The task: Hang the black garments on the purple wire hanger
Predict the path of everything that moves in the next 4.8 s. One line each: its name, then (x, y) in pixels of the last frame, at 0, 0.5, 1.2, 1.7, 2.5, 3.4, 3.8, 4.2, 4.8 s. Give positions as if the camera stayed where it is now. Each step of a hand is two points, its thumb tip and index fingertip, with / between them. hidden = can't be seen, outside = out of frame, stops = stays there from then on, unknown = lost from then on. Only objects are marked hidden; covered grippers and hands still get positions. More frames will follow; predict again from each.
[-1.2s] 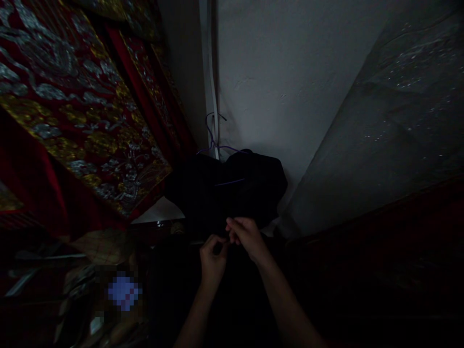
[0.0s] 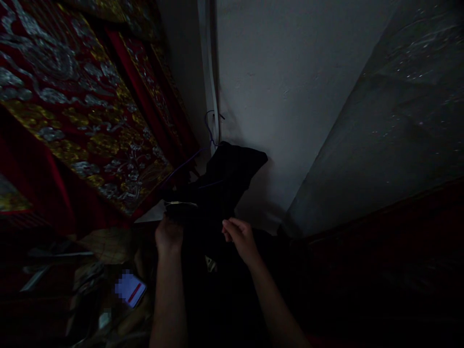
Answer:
black garment: (218, 198) (228, 238) (218, 218) (218, 216) (228, 202) (236, 195) (237, 185) (194, 215) (235, 191)
purple wire hanger: (215, 149) (215, 149) (215, 149) (217, 155) (215, 151) (214, 147) (208, 136) (173, 176) (242, 137)
left hand: (167, 209)/(169, 216) (217, 213)/(220, 211) (182, 216)/(179, 218) (184, 171)/(189, 166) (176, 160)/(179, 161) (182, 168)/(183, 168) (189, 150)/(189, 151) (195, 157)/(208, 168) (186, 185)/(204, 192)
right hand: (224, 220)/(224, 234) (227, 224)/(222, 231) (239, 177)/(245, 186) (252, 176)/(245, 168) (271, 170)/(269, 174) (275, 156)/(261, 166) (277, 135)/(260, 142) (230, 179)/(224, 167) (297, 157)/(291, 160)

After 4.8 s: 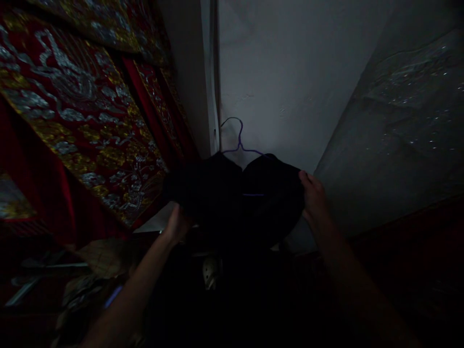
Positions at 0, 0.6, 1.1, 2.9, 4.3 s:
black garment: (233, 203) (228, 210) (218, 209) (208, 205) (223, 241)
purple wire hanger: (240, 153) (222, 165) stops
left hand: (186, 195)/(204, 203) (205, 231)/(201, 227) unknown
right hand: (294, 171)/(289, 173) (282, 216)/(286, 214) (226, 245)/(226, 257) (221, 228)/(221, 238) (236, 194)/(237, 200)

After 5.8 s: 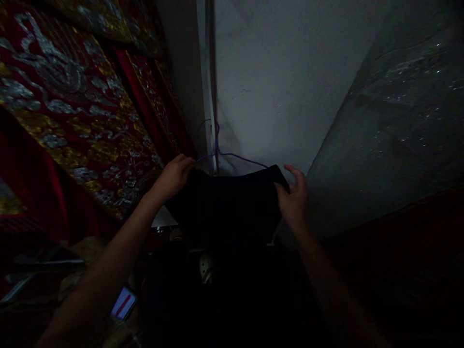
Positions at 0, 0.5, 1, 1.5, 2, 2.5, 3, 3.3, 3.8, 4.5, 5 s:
black garment: (226, 213) (238, 210) (239, 203) (222, 222) (199, 237) (215, 193) (218, 200) (219, 202) (221, 201) (213, 201) (216, 202)
purple wire hanger: (218, 159) (218, 158) (221, 156) (200, 194) (163, 205) (210, 146) (210, 160) stops
left hand: (194, 165)/(199, 167) (202, 166)/(204, 160) (182, 174)/(187, 172) (210, 206)/(213, 192) (164, 217)/(168, 219) (200, 217)/(208, 198) (219, 235)/(218, 237) (220, 244)/(203, 224) (218, 249)/(206, 231) (223, 237)/(221, 229) (202, 177)/(203, 178)

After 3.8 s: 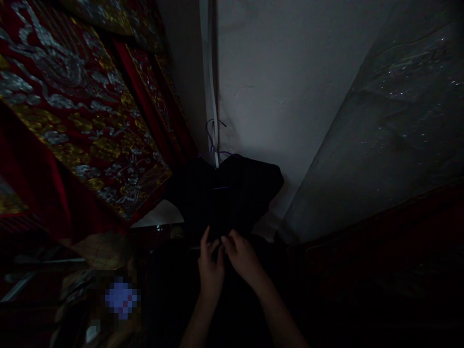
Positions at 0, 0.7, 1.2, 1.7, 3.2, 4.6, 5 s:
black garment: (223, 198) (216, 199) (220, 199) (225, 202) (209, 214) (230, 194) (198, 214)
purple wire hanger: (216, 156) (216, 156) (216, 156) (216, 156) (218, 162) (210, 146) (178, 180)
left hand: (221, 246)/(209, 228) (226, 234)/(225, 226) (206, 174)/(207, 175) unknown
right hand: (223, 237)/(226, 245) (226, 173)/(223, 181) (225, 190)/(228, 198) (228, 227)/(230, 234) (238, 187)/(235, 183) (293, 147)/(272, 151) (234, 198)/(230, 187)

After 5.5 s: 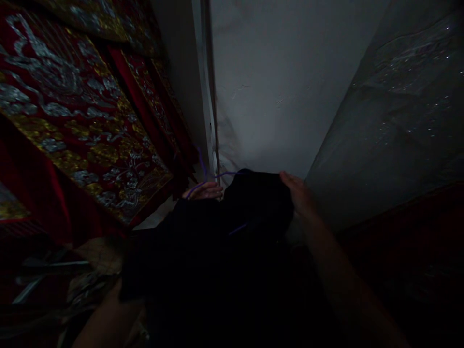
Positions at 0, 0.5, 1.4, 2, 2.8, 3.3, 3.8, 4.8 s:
black garment: (214, 237) (222, 199) (214, 204) (217, 200) (210, 200) (238, 217) (228, 249) (222, 218)
purple wire hanger: (207, 182) (217, 157) (217, 162) stops
left hand: (208, 192)/(216, 186) (197, 212)/(193, 207) (197, 241)/(172, 229) (218, 234)/(220, 236) (156, 177)/(159, 180) (194, 224)/(195, 226) (222, 236)/(229, 236) (179, 210)/(171, 219)
right hand: (280, 174)/(276, 179) (283, 163)/(277, 168) (227, 239)/(230, 252) (224, 173)/(223, 182) (220, 207)/(220, 219) (228, 225)/(230, 235) (229, 229)/(229, 232) (252, 185)/(262, 194)

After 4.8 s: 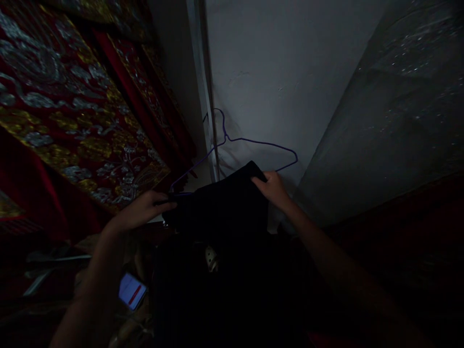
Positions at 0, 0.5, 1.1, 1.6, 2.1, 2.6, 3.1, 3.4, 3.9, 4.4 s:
black garment: (221, 211) (217, 211) (226, 200) (237, 198) (248, 187) (202, 242) (210, 215) (218, 184) (217, 198) (220, 193)
purple wire hanger: (228, 152) (225, 153) (217, 152) (218, 149) (242, 123) (183, 217) (187, 170) (212, 142) (211, 152) (211, 152)
left hand: (177, 204)/(169, 213) (173, 182)/(175, 190) (177, 162)/(182, 162) (183, 167)/(185, 156) (183, 153)/(188, 149) (194, 223)/(202, 228) (167, 186)/(164, 179) (213, 203)/(212, 177) (205, 197)/(209, 194) (213, 199)/(219, 196)
right hand: (251, 178)/(261, 187) (248, 182)/(258, 191) (272, 169)/(271, 170) unknown

